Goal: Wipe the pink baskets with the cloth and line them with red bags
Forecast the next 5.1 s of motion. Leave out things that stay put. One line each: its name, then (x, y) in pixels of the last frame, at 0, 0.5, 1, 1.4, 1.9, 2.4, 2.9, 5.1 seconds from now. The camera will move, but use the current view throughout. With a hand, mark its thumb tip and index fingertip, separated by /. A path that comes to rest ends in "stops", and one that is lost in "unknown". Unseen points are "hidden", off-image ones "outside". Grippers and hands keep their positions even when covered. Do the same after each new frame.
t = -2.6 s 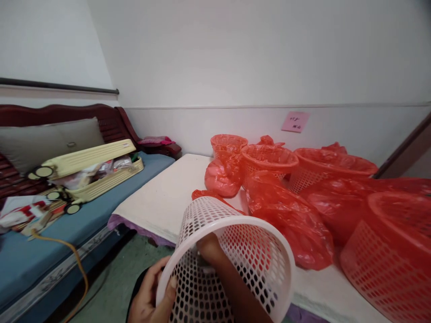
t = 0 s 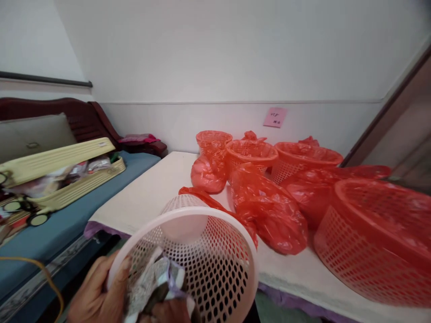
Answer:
pale pink perforated basket: (185, 262) (182, 253) (179, 245) (186, 254) (193, 259) (188, 263) (186, 262) (185, 260)
brown and white striped cloth: (158, 287) (153, 279) (149, 272) (150, 276) (166, 244) (169, 260) (171, 277) hidden

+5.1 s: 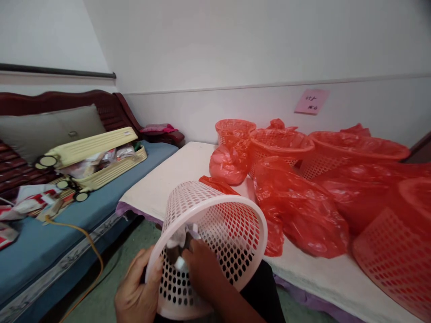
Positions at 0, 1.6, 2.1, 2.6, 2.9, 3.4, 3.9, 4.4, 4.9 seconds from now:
pale pink perforated basket: (209, 247) (214, 252) (219, 255) (211, 250) (211, 246) (214, 242) (226, 254) stops
brown and white striped cloth: hidden (184, 241) (199, 243) (183, 285) (185, 276) (172, 261) (196, 246) (209, 236) (205, 246)
left hand: (159, 259)/(155, 248) (161, 255)/(159, 245) (164, 274)/(162, 260) (154, 241)/(156, 233) (159, 232)/(162, 226) (158, 250)/(158, 242) (170, 256)/(170, 247) (175, 263)/(177, 249) (169, 256)/(171, 244)

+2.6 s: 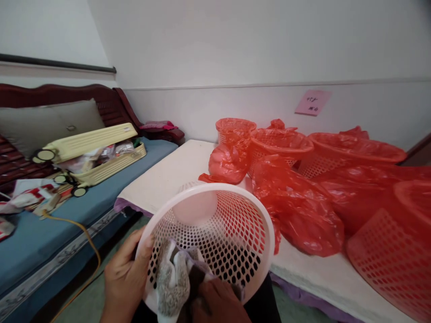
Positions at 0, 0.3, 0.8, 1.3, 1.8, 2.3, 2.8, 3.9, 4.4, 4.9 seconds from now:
pale pink perforated basket: (209, 246) (209, 241) (212, 238) (224, 251) (226, 251) (224, 252) (221, 243) (213, 241) (221, 243) (220, 245)
brown and white striped cloth: (181, 280) (182, 271) (170, 256) (194, 242) (206, 233) (202, 243) (190, 270) (191, 250) (184, 241) (192, 238)
left hand: (153, 236)/(154, 228) (158, 227)/(160, 221) (157, 245)/(156, 237) (168, 251)/(169, 242) (173, 258)/(175, 244) (167, 251)/(170, 239) (169, 229)/(172, 221) (160, 247)/(162, 236) (174, 252)/(177, 239) (168, 253)/(172, 237)
right hand: (194, 296)/(197, 294) (192, 289)/(193, 282) (169, 288)/(166, 264) (202, 263)/(192, 250) (200, 228)/(195, 225) (209, 258)/(207, 260) (196, 293)/(192, 284) (198, 269)/(194, 264) (184, 236)/(180, 224) (198, 240)/(194, 240)

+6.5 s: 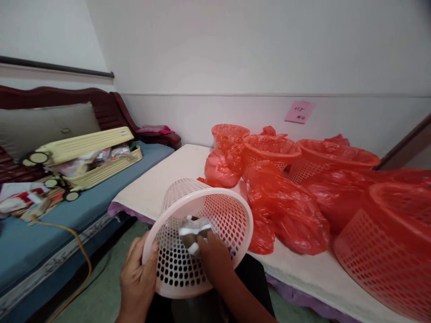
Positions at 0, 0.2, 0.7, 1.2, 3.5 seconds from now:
pale pink perforated basket: (197, 237) (207, 235) (211, 238) (209, 238) (205, 223)
brown and white striped cloth: (193, 233) (181, 244) (185, 239) (188, 234) (188, 250)
left hand: (157, 244)/(158, 232) (169, 243)/(169, 230) (180, 246)/(182, 231) (175, 241)/(176, 228) (171, 200)/(164, 198)
right hand: (202, 246)/(199, 244) (184, 259)/(181, 254) unknown

